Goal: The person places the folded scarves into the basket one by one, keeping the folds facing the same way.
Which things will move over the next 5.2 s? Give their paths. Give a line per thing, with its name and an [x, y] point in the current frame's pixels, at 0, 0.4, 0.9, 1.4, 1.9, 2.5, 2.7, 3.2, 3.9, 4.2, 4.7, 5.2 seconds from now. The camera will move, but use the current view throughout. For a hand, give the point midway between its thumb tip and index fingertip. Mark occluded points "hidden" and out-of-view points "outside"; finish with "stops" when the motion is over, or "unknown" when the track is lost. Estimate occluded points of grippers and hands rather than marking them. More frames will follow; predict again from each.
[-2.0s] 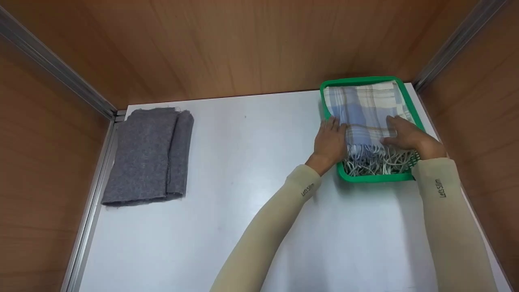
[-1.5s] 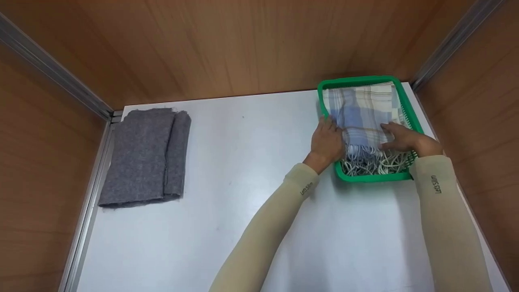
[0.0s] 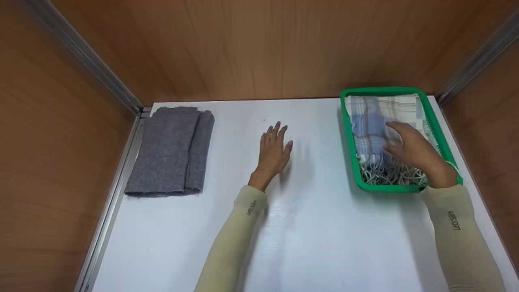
folded gray scarf: [172, 151] [172, 151] [172, 151] [172, 151] [172, 151] [172, 151] [172, 151] [173, 152] [178, 155] [183, 157] [190, 160] [198, 162]
left hand: [285, 134] [251, 138] [221, 143] [197, 149] [171, 155] [150, 165] [148, 167] [149, 173] [151, 170] [156, 174] [162, 179] [170, 180]
right hand: [381, 135] [362, 135] [339, 140] [319, 148] [301, 154] [290, 161] [288, 162] [291, 165] [283, 170] [281, 172] [277, 174] [274, 174]

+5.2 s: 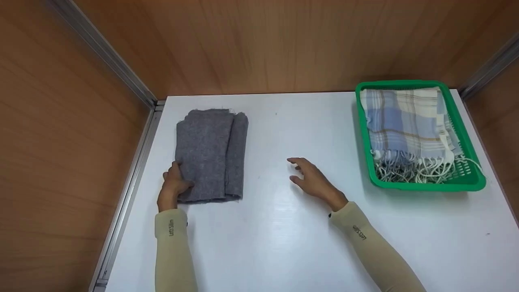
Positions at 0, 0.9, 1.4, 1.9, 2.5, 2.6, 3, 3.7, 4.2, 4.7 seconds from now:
folded gray scarf: [210, 156] [235, 158] [254, 159] [265, 158] [276, 157] [276, 157] [279, 159] [287, 162] [289, 162] [305, 153]
left hand: [183, 173] [206, 172] [225, 170] [239, 170] [252, 168] [251, 167] [244, 156] [256, 158] [260, 156] [270, 146]
right hand: [285, 169] [279, 171] [278, 171] [283, 170] [290, 171] [292, 170] [302, 167] [312, 163] [312, 160] [332, 149]

